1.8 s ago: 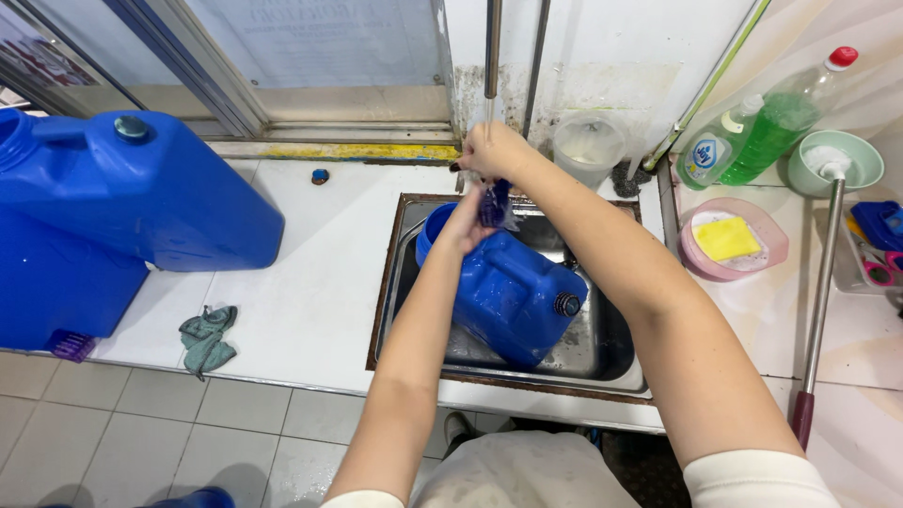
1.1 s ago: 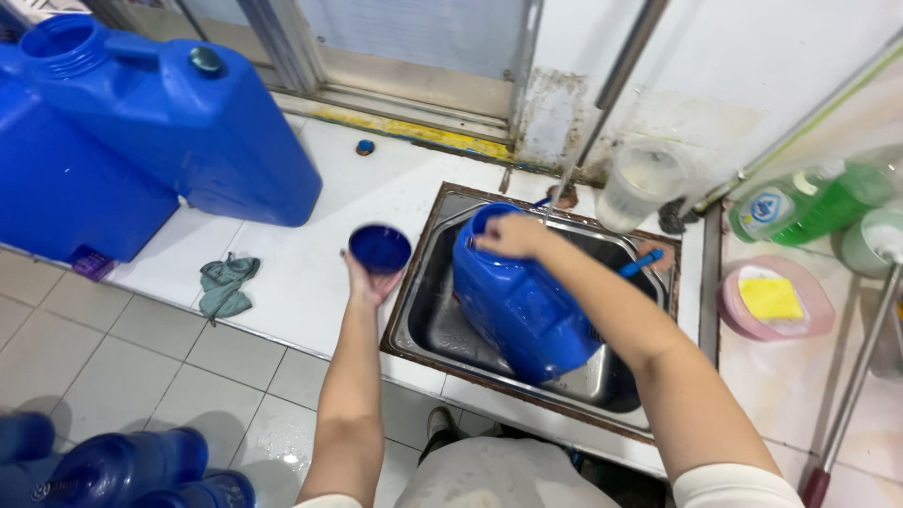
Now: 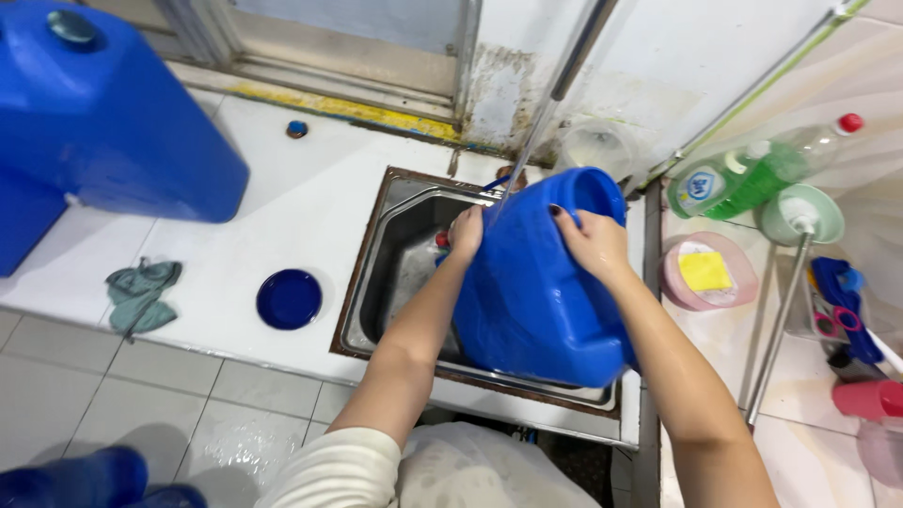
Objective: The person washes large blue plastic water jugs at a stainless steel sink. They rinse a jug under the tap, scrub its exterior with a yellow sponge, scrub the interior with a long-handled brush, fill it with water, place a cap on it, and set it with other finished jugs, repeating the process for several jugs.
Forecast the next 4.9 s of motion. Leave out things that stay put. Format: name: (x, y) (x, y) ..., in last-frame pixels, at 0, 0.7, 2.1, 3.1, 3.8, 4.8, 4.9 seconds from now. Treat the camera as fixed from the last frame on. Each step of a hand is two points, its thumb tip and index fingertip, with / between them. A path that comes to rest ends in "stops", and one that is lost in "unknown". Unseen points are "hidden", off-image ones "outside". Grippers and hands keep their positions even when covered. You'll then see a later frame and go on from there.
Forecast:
large blue plastic water jug: (543, 282) (461, 268) (396, 206) (418, 268) (480, 278) (496, 300) (492, 300)
left hand: (478, 198)/(485, 201) (496, 251)/(512, 239) (291, 152)/(283, 135) (333, 172)/(344, 164) (520, 269)/(539, 248) (544, 323)/(557, 317) (541, 325)/(554, 319)
right hand: (555, 214)/(572, 234) (487, 190)/(487, 189) (474, 176)/(476, 191) (466, 169)/(450, 165) (463, 187)/(466, 196) (484, 197)/(483, 158) (480, 192)/(485, 159)

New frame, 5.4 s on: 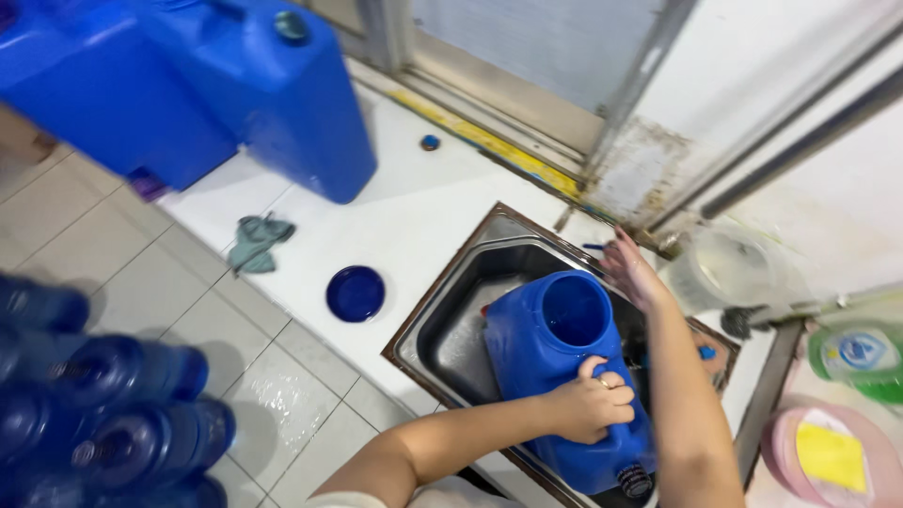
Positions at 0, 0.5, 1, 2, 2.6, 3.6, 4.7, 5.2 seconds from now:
large blue plastic water jug: (564, 374) (554, 339) (525, 248) (488, 214) (521, 226) (505, 211) (477, 218) (475, 206)
long metal brush with maroon grip and white head: outside outside outside (622, 341) (626, 291) (573, 270) (577, 312) (543, 311)
left hand: (597, 422)/(616, 417) (560, 336)/(554, 328) (527, 164)/(518, 173) (507, 279)/(502, 260) (557, 295)/(551, 282) (529, 285)/(516, 282) (484, 291)/(478, 282) (461, 275)/(455, 263)
right hand: (618, 239)/(615, 226) outside outside (695, 485)/(710, 449) (698, 337)/(679, 345) (608, 286)/(597, 271) (640, 344)/(630, 366) (649, 374)/(632, 372)

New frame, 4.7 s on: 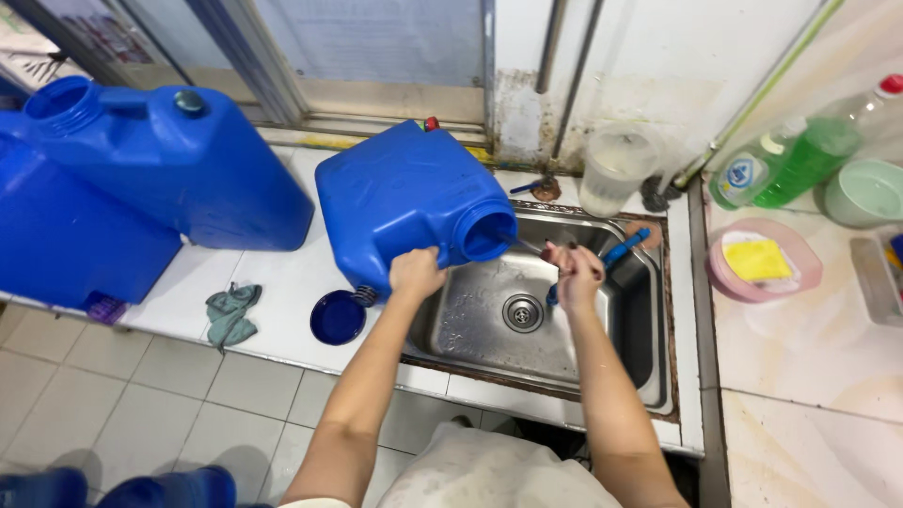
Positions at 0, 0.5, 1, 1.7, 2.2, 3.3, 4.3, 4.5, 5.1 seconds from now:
large blue plastic water jug: (406, 205) (400, 195) (382, 194) (410, 193) (409, 193) (395, 214) (362, 166) (369, 129) (393, 144)
long metal brush with maroon grip and white head: (519, 241) (492, 252) (482, 260) (498, 226) (504, 230) (546, 290) (407, 230) (448, 202) (435, 219)
left hand: (440, 263)/(432, 259) (414, 258)/(406, 251) (385, 260)/(377, 252) (427, 245)/(418, 240) (431, 253)/(422, 246) (456, 280)/(443, 268) (330, 157)/(329, 154) (399, 124)/(379, 122) (447, 123)/(430, 138)
right hand: (578, 243)/(578, 264) (595, 261)/(581, 266) (590, 281)/(584, 287) (517, 265)/(521, 279) (533, 252)/(530, 248) (664, 326)/(659, 352) (468, 326)/(456, 322) (468, 253)/(451, 240) (441, 245)/(415, 231)

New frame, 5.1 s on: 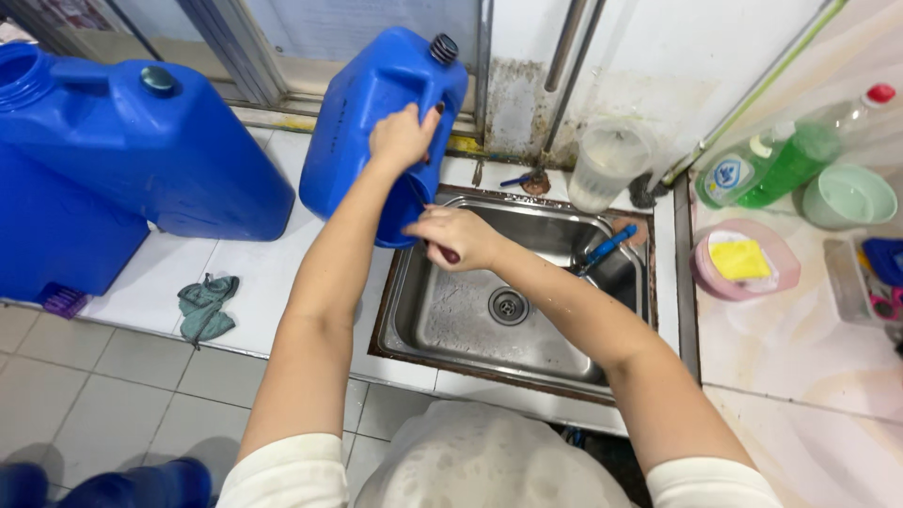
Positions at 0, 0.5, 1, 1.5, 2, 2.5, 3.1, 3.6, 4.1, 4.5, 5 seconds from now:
large blue plastic water jug: (381, 130) (381, 146) (380, 160) (376, 156) (336, 150) (346, 151) (382, 182) (403, 172) (397, 162) (392, 152) (353, 147)
long metal brush with maroon grip and white head: (426, 212) (432, 225) (426, 237) (429, 259) (527, 305) (526, 284) (443, 246) (455, 261) (476, 280) (452, 242) (496, 248)
left hand: (439, 111)/(420, 125) (446, 131)/(427, 138) (443, 155)/(420, 159) (430, 152)/(411, 163) (372, 146)/(366, 159) (425, 154)/(403, 149) (498, 161)/(475, 172) (508, 167)/(491, 171) (491, 147)/(472, 155) (454, 150)/(442, 151) (440, 174)/(438, 175)
right hand: (431, 238)/(405, 223) (436, 270)/(420, 259) (466, 282)/(447, 277) (470, 312)/(450, 311) (655, 391)/(624, 379) (668, 351)/(648, 343) (435, 247)/(432, 239) (458, 276)/(440, 262) (522, 423)/(489, 394) (462, 295)/(445, 285) (617, 288)/(613, 265)

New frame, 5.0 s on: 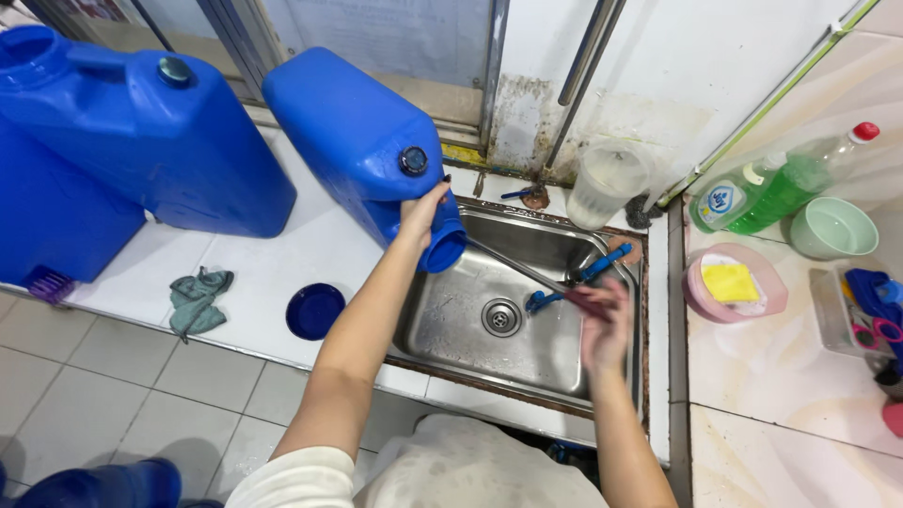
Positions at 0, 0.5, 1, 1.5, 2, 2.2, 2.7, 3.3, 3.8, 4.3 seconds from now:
large blue plastic water jug: (361, 148) (354, 171) (369, 166) (398, 169) (407, 168) (405, 161) (462, 264) (485, 284) (504, 280) (506, 279)
long metal brush with maroon grip and white head: (497, 255) (495, 279) (536, 285) (711, 438) (840, 400) (843, 370) (823, 337) stops
left hand: (445, 180)/(442, 182) (474, 214)/(473, 215) (500, 224)/(494, 225) (523, 249)/(512, 244) (509, 261)/(500, 247) (486, 258)/(472, 245) (456, 257)/(456, 230) (501, 282)/(522, 274) (516, 234)/(487, 185) (528, 230)/(502, 190)
right hand: (613, 301)/(610, 279) (614, 285)/(601, 290) (656, 323)/(636, 340) outside outside outside/(902, 505) (728, 344)/(720, 327) (515, 212)/(518, 174) (505, 219)/(488, 188) (490, 182)/(483, 170)

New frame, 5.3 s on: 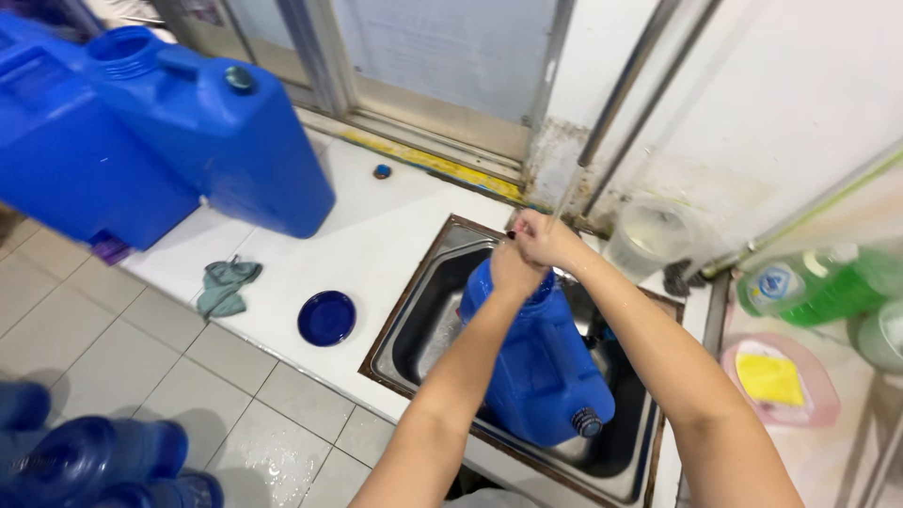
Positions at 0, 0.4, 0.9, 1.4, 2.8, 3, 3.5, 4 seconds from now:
large blue plastic water jug: (533, 353) (541, 359) (529, 351) (527, 354) (739, 363) (771, 382) (653, 372) (543, 271)
blue tap valve lever: hidden hidden (556, 247) (547, 229) hidden (574, 255) hidden hidden
left hand: (548, 253)/(534, 247) (493, 232)/(524, 242) (492, 250)/(522, 255) (485, 252)/(513, 253) (609, 288)/(632, 284) (643, 306)/(668, 303) (558, 289)/(579, 286) (456, 227)/(477, 224)
right hand: (520, 234)/(522, 234) (528, 251)/(523, 257) (549, 232)/(565, 220) (537, 239)/(535, 221) outside outside (830, 506)/(789, 469) (672, 390)/(639, 397)

